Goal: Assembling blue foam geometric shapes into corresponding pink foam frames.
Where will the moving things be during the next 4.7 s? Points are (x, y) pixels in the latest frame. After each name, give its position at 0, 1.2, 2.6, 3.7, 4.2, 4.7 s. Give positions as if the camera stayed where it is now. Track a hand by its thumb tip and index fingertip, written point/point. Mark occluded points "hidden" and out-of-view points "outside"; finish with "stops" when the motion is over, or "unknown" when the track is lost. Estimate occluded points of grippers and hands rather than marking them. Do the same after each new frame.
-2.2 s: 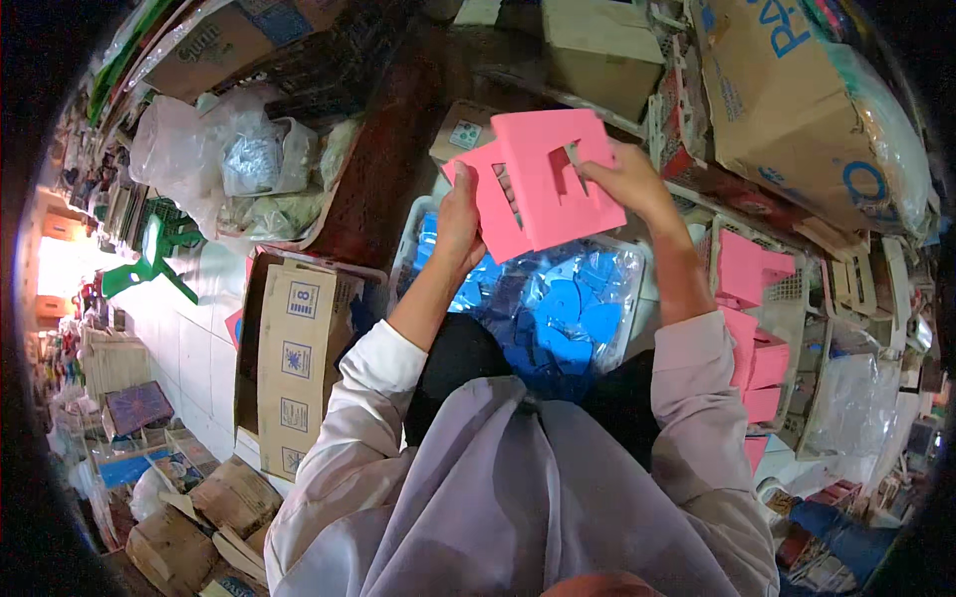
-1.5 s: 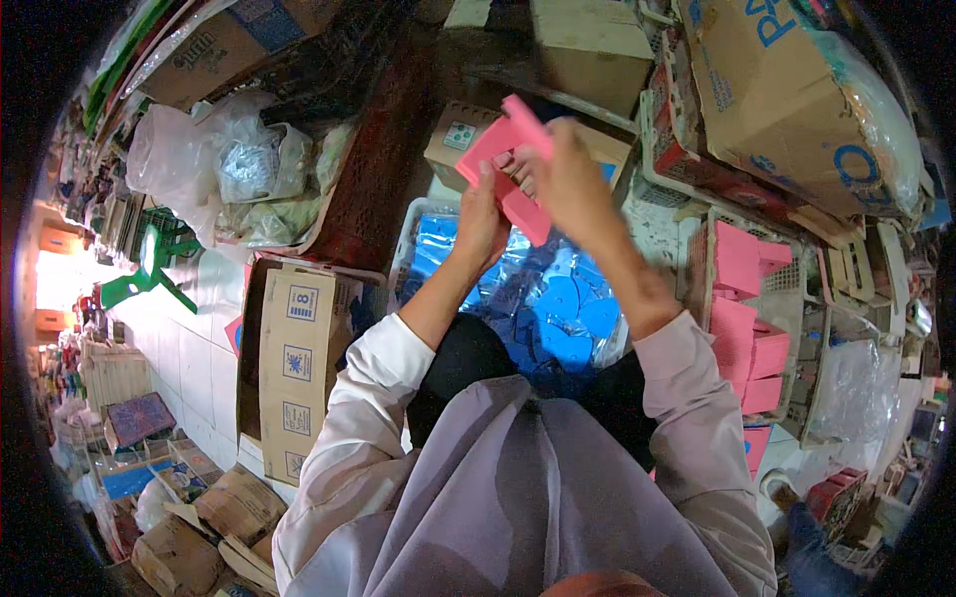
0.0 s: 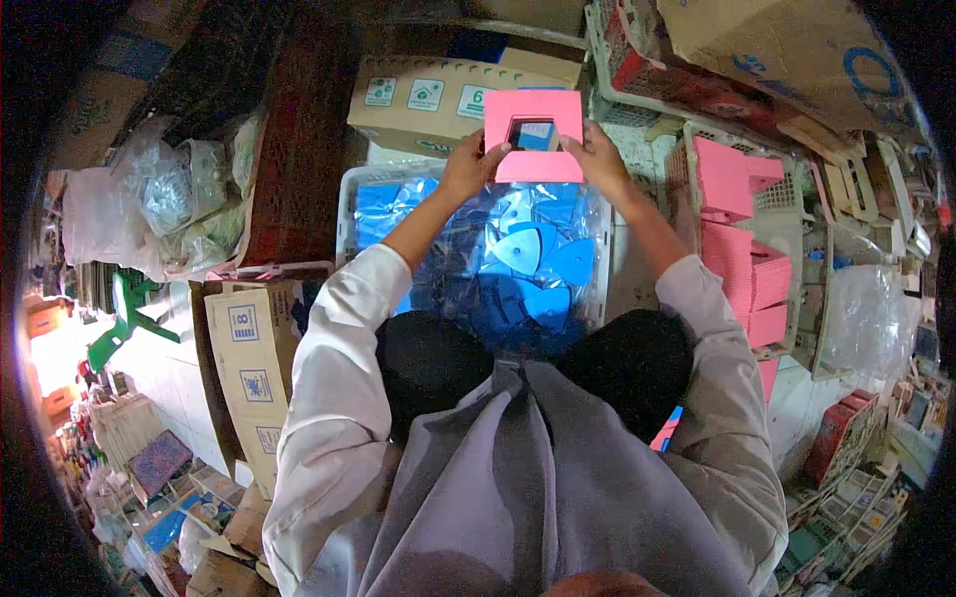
blue foam trapezoid: hidden hidden hidden (446, 206) (546, 103) (534, 107)
left hand: (510, 152)/(501, 139) (409, 275)/(389, 250) (435, 342)/(418, 305) (435, 236)/(415, 202) (511, 137)/(485, 127) (505, 117)/(496, 108)
right hand: (563, 142)/(570, 127) (709, 320)/(689, 314) (420, 215)/(425, 207) (446, 228)/(418, 189) (547, 103)/(551, 85) (547, 109)/(547, 97)

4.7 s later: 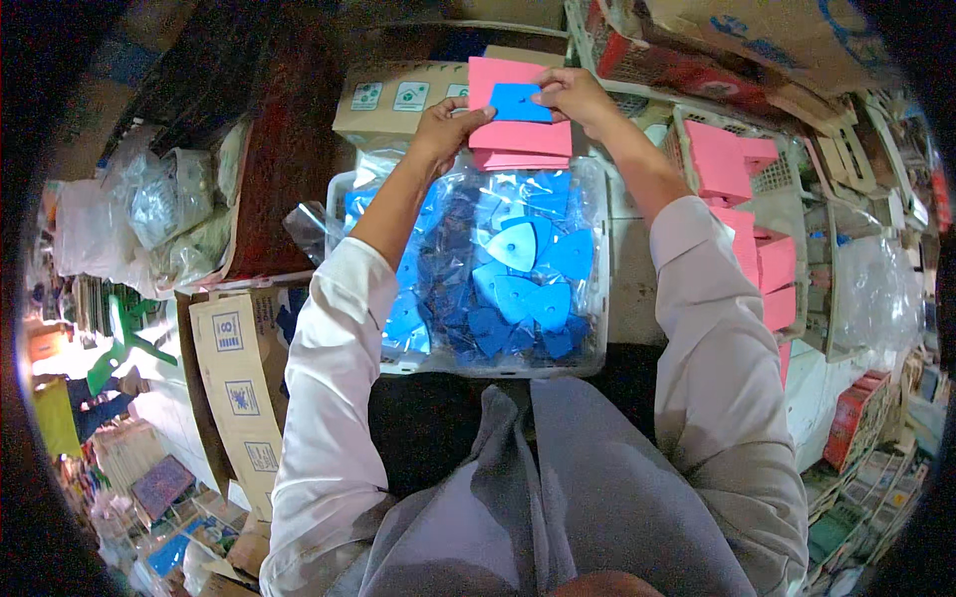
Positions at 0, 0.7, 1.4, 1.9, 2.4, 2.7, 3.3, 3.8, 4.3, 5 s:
pink foam frame: (520, 106) (579, 162) (753, 402) (748, 433) (750, 430) stops
blue foam trapezoid: (520, 101) (582, 163) (753, 402) (750, 435) (751, 432) stops
clear plastic sheet: (426, 246) (426, 246) (426, 246) (426, 246) (439, 221) (472, 162) (766, 382) (679, 444) (678, 400) hidden
left hand: (490, 110)/(480, 103) (553, 164)/(549, 143) (593, 213)/(602, 183) (424, 239)/(412, 200) (396, 226)/(396, 221) (372, 229)/(357, 211) (410, 178)/(412, 160) (458, 167)/(463, 149) (428, 190)/(432, 170) (407, 278)/(385, 241)
right hand: (532, 101)/(532, 89) (621, 159)/(636, 146) (760, 417)/(758, 427) (762, 400)/(760, 403) (491, 186)/(499, 147) (528, 109)/(519, 112) (779, 442)/(771, 436) (701, 457)/(700, 449) (686, 428)/(677, 426) (724, 395)/(738, 392)

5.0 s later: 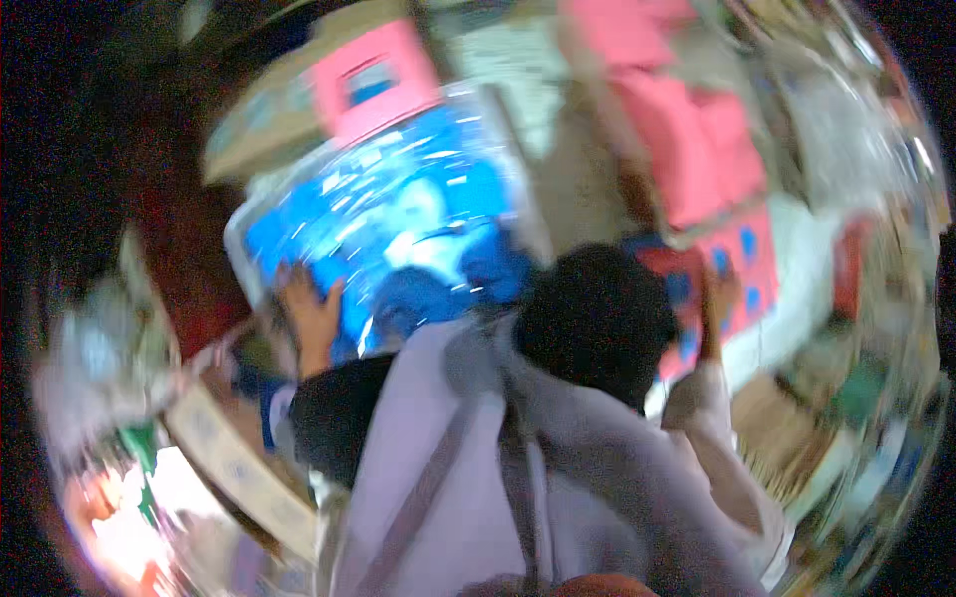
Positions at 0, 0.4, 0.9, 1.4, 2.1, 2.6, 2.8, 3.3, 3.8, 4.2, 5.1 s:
pink foam frame: hidden hidden hidden hidden (376, 75) (382, 85) (438, 88) (729, 292) (725, 314) hidden hidden
blue foam trapezoid: hidden (306, 198) (306, 198) (331, 98) (381, 65) (385, 84) (438, 88) (730, 293) (723, 315) hidden hidden
left hand: (338, 276)/(303, 252) (337, 283)/(301, 272) (337, 270)/(310, 261) (294, 173)/(291, 171) (347, 101)/(336, 98) (350, 120)/(336, 111) (390, 127)/(372, 109) (419, 166)/(406, 126) (296, 187)/(292, 179) (309, 275)/(287, 265) (286, 250)/(281, 247)
right hand: (713, 277)/(728, 270) (597, 106)/(575, 80) (334, 180)/(314, 168) (338, 107)/(325, 89) (388, 49)/(383, 42) (405, 63)/(411, 21) (473, 93)/(473, 58) (735, 309)/(741, 316) (740, 302)/(740, 298) (567, 78)/(554, 55) (352, 222)/(326, 201)

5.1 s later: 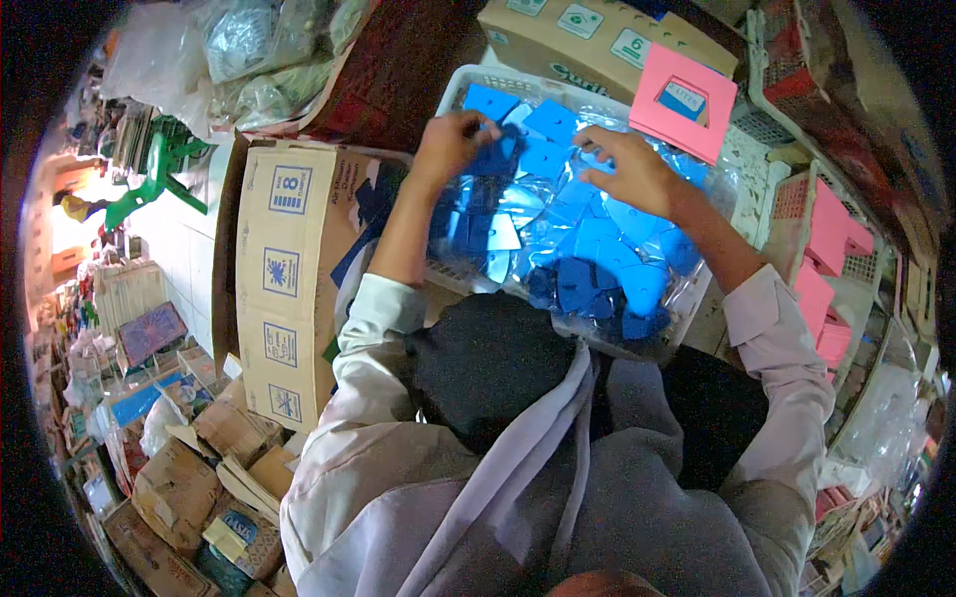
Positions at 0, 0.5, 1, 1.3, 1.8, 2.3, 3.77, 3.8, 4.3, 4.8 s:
pink foam frame: hidden (685, 101) (688, 99) (717, 135) (778, 457) (746, 447) hidden hidden hidden (788, 449)
blue foam trapezoid: (490, 146) (705, 90) (689, 98) (722, 138) (778, 458) (745, 446) hidden hidden hidden (785, 450)
pink foam frame: hidden hidden hidden hidden hidden (666, 103) (598, 56) (607, 60) (688, 117) (731, 209)
blue foam trapezoid: hidden hidden hidden hidden hidden hidden (634, 65) (640, 68) (692, 117) (732, 210)
left hand: (494, 138)/(489, 132) (651, 99)/(628, 83) (648, 85)/(638, 69) (673, 127)/(668, 98) (693, 184)/(702, 141) (636, 96)/(619, 75) (569, 84)/(560, 59) (578, 87)/(569, 62) (655, 130)/(651, 105) (696, 202)/(701, 178)
right hand: (587, 176)/(582, 142) (711, 100)/(714, 84) (696, 107)/(701, 96) (733, 146)/(758, 129) (783, 476)/(788, 473) (743, 473)/(738, 472) (660, 76)/(654, 64) (667, 78)/(662, 66) (724, 130)/(742, 113) (753, 235)/(753, 215)

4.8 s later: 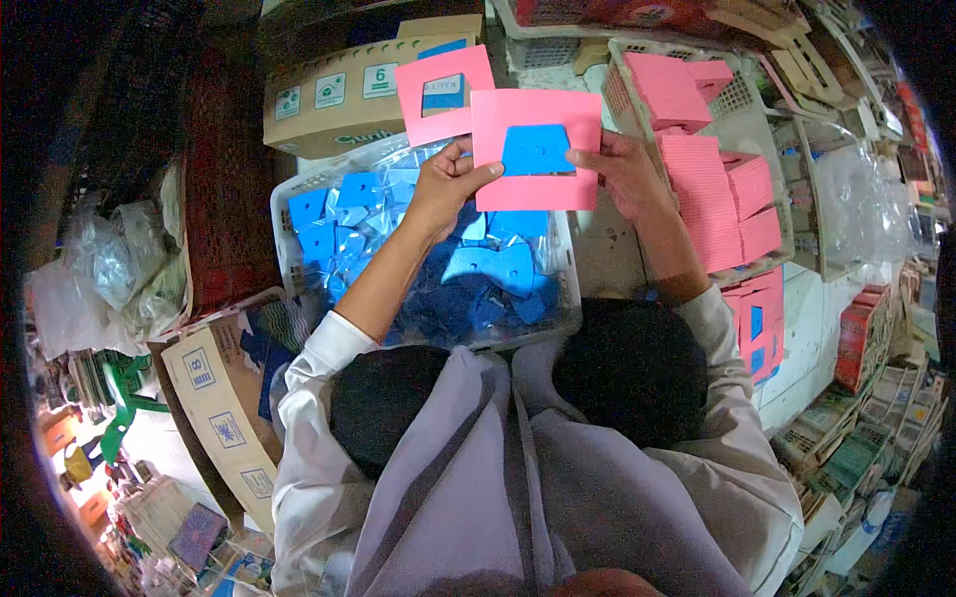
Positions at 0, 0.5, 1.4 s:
pink foam frame: (536, 149) (544, 174) (528, 174)
blue foam trapezoid: (538, 149) (541, 174) (529, 177)
left hand: (498, 169)/(493, 145) (506, 175)/(512, 164) (512, 194)/(509, 167)
right hand: (572, 155)/(565, 137) (577, 182)/(574, 163) (562, 197)/(564, 147)

